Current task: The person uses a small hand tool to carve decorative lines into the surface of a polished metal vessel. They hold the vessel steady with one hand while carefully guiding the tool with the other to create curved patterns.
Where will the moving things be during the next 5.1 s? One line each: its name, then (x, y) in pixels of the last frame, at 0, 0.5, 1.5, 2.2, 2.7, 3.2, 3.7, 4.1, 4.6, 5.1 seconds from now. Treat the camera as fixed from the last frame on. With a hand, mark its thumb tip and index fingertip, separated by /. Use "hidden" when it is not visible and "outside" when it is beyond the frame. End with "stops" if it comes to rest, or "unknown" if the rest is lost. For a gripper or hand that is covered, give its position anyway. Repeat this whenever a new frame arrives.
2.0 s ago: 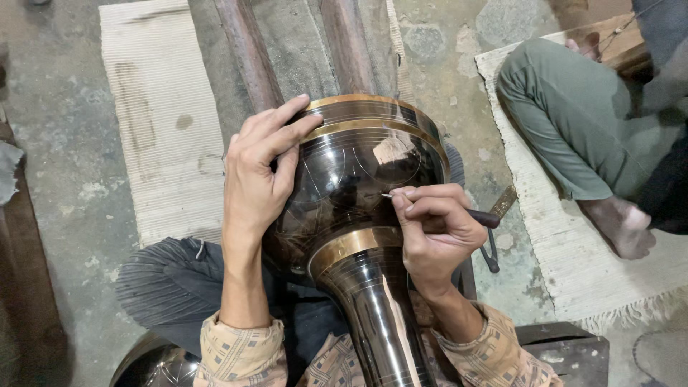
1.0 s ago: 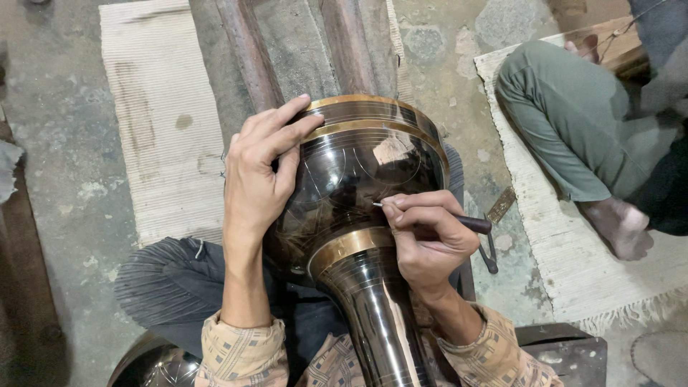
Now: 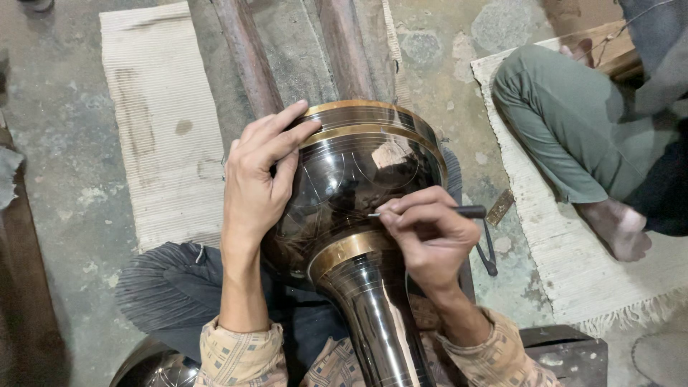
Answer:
dark-handled engraving tool: (429, 214) (494, 184) (470, 118) (407, 150) (411, 157) (411, 160) (414, 172) (416, 178) (417, 186) (419, 194)
left hand: (295, 144)/(313, 121) (298, 146)/(307, 114) (243, 201)/(217, 167) (311, 150)/(316, 119) stops
right hand: (389, 214)/(394, 221) (470, 170)/(472, 156) (415, 121)/(431, 93) (365, 165)/(367, 132) (370, 168)/(372, 158) (369, 171)/(373, 173) (376, 181)/(377, 187) (375, 186)/(383, 195) (375, 194)/(386, 205) (380, 199)/(387, 212)

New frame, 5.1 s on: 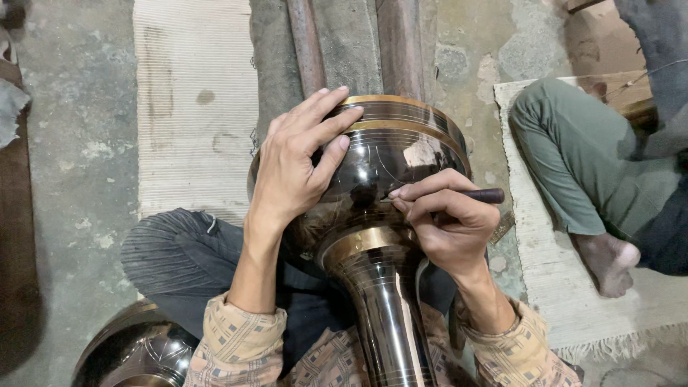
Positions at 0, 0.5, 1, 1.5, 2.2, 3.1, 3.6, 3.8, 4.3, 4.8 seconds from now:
dark-handled engraving tool: (443, 198) (441, 207) (440, 209) (390, 162) (382, 160) (384, 168) (392, 171) (394, 172) (398, 174) (407, 180)
right hand: (403, 198)/(410, 211) (400, 209)/(408, 221) (398, 213)/(407, 225) (354, 187)/(342, 161) (351, 185)/(357, 179) (358, 190)/(358, 189) (360, 196)/(366, 195) (365, 196)/(371, 197) (368, 201)/(376, 201) (379, 206)/(396, 205)

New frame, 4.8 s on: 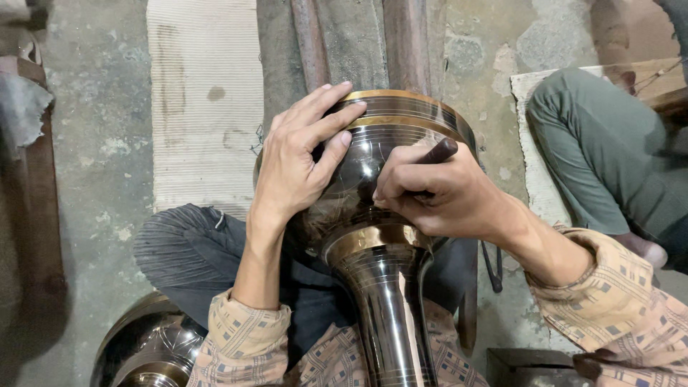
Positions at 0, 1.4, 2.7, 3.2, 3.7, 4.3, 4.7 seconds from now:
dark-handled engraving tool: (413, 175) (474, 196) (470, 209) (462, 214) (456, 217) (446, 222) (444, 223)
right hand: (384, 202)/(401, 200) (432, 185)/(449, 199) (426, 193)/(441, 213) (417, 200)/(431, 220) (410, 204)/(422, 222) (400, 211)/(409, 227) (399, 213)/(409, 228)

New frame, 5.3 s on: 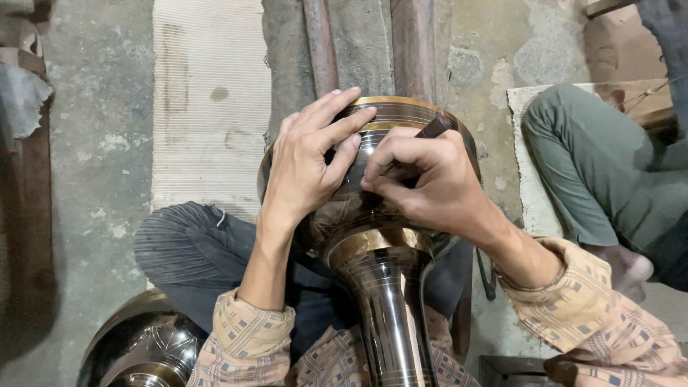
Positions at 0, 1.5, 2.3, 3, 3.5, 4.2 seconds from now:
dark-handled engraving tool: (404, 157) (404, 161) (412, 166) (421, 173) (426, 176) (469, 213)
right hand: (369, 180)/(374, 178) (375, 191)/(402, 190) (384, 198)/(414, 198) (392, 203)/(424, 199) (399, 205)/(430, 205) (431, 198)/(444, 214)

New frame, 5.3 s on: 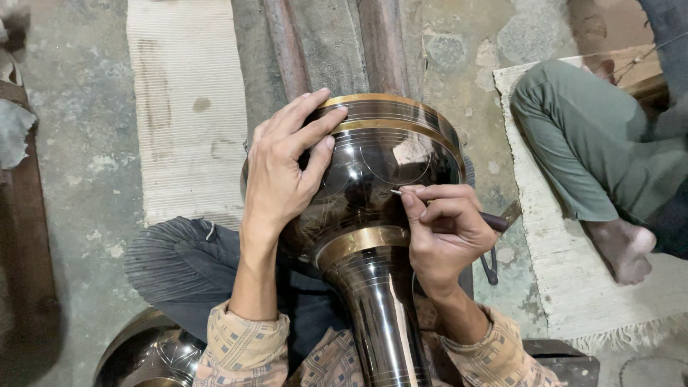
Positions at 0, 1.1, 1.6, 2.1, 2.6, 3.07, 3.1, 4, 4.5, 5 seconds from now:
dark-handled engraving tool: (450, 209) (447, 211) (444, 212) (441, 216) (436, 219) (431, 222) (430, 223) (470, 205) (476, 196) (483, 154)
left hand: (329, 140)/(340, 109) (329, 140)/(340, 109) (329, 138)/(340, 108) (328, 139)/(339, 109) (328, 139)/(341, 110) (329, 141)/(339, 111) (329, 141)/(340, 111) (328, 146)/(334, 115) (350, 313)/(387, 273) (412, 335)/(416, 335)
right hand: (408, 194)/(421, 213) (406, 197)/(417, 218) (399, 200)/(413, 221) (398, 202)/(410, 223) (391, 208)/(404, 229) (385, 212)/(398, 233) (384, 213)/(397, 233) (439, 207)/(453, 208) (461, 178)/(449, 172) (446, 144)/(444, 138)

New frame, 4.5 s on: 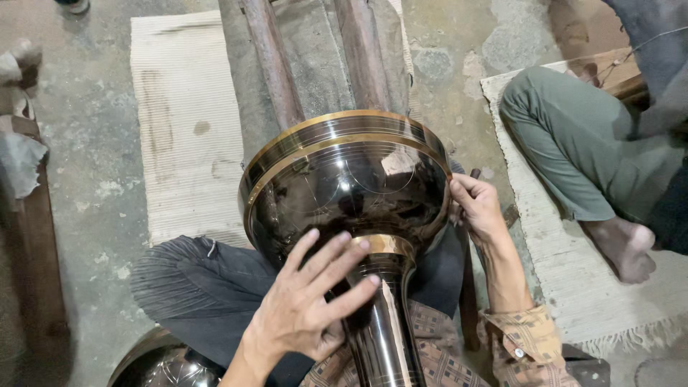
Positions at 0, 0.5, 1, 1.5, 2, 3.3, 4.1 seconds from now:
dark-handled engraving tool: (467, 198) (468, 156) (475, 165) (419, 172) (422, 171) (425, 179) (423, 189)
left hand: (346, 317)/(378, 275) (405, 334)/(408, 334) (345, 198)/(348, 157) (336, 145)/(342, 113) (339, 144)/(343, 113) (337, 143)/(341, 113) (307, 162)/(314, 153)
right hand: (450, 180)/(439, 176) (432, 149)/(430, 143) (436, 166)/(458, 126) (378, 178)/(389, 137) (378, 177)/(383, 167) (378, 182)/(389, 191) (377, 189)/(388, 199)

